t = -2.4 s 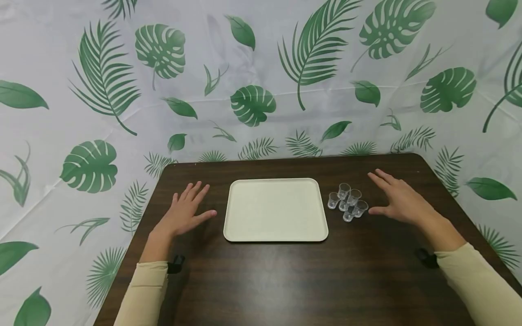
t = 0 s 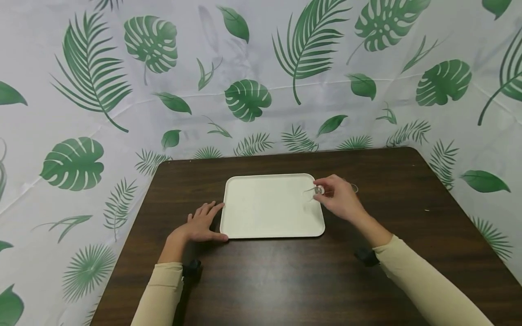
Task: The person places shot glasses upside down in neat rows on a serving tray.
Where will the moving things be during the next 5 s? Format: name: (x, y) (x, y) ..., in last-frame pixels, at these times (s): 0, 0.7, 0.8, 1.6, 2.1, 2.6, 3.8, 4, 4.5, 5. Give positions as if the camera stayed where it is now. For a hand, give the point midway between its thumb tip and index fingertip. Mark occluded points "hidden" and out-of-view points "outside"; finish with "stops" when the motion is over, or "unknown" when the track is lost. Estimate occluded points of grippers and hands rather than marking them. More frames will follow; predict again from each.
clear shot glass: (314, 192) (258, 201) (256, 201) (233, 201) stops
right hand: (316, 190) (257, 198) (255, 198) (232, 196) (243, 191) (295, 186) (346, 208) stops

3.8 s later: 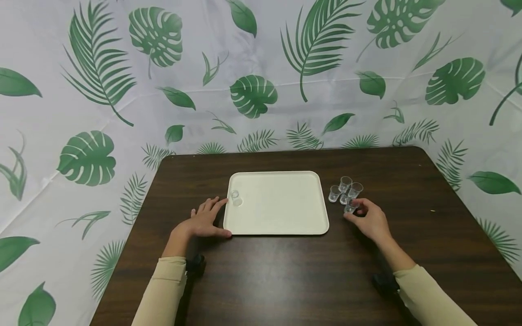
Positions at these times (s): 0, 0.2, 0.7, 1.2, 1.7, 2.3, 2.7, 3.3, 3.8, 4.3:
clear shot glass: (352, 206) (351, 207) (352, 208) (355, 206) (332, 195) (298, 198) (282, 198) (255, 198) (248, 197) (248, 197)
right hand: (351, 208) (351, 208) (352, 209) (355, 207) (334, 197) (298, 195) (281, 194) (256, 196) (248, 194) (249, 193)

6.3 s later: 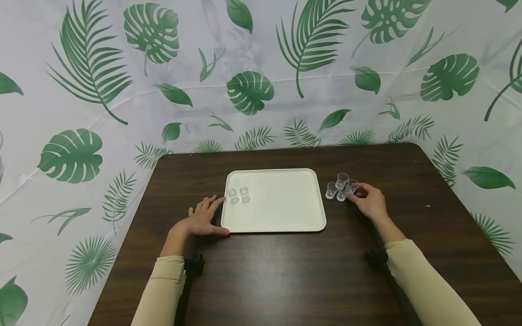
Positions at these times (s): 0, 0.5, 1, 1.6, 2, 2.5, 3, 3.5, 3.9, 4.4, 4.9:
clear shot glass: (352, 187) (352, 187) (357, 186) (363, 162) (336, 163) (306, 177) (288, 192) (273, 194) (258, 195) stops
right hand: (352, 190) (354, 191) (356, 189) (367, 168) (341, 162) (307, 173) (288, 187) (272, 191) (258, 193) (256, 192) (262, 189)

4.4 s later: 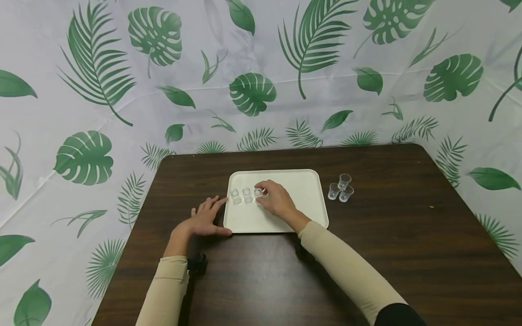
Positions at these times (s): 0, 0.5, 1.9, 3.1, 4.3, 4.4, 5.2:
clear shot glass: (346, 194) (346, 194) (346, 194) (345, 195) (349, 177) (340, 175) (290, 195)
right hand: (258, 193) (265, 190) (355, 193) (346, 195) (350, 181) (345, 178) (290, 190)

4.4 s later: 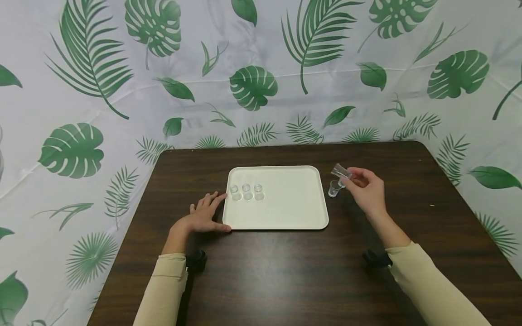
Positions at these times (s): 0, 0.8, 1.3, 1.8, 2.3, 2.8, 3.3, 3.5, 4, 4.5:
clear shot glass: (342, 173) (291, 192) (281, 193) (270, 193) stops
right hand: (346, 176) (291, 187) (280, 189) (270, 189) (269, 189) (277, 186) (323, 165) (353, 160) (352, 178) (347, 181)

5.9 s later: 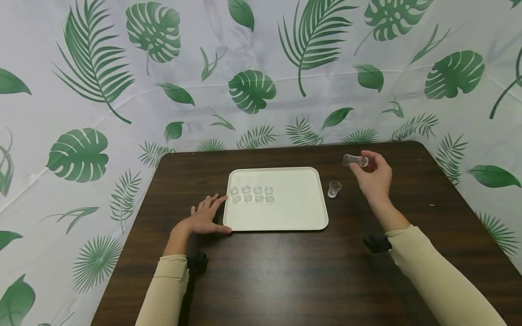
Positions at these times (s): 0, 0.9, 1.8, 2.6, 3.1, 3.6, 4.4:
clear shot glass: (356, 160) (301, 194) (282, 194) stops
right hand: (358, 158) (300, 191) (283, 191) (283, 189) (304, 170) (354, 178) (336, 191)

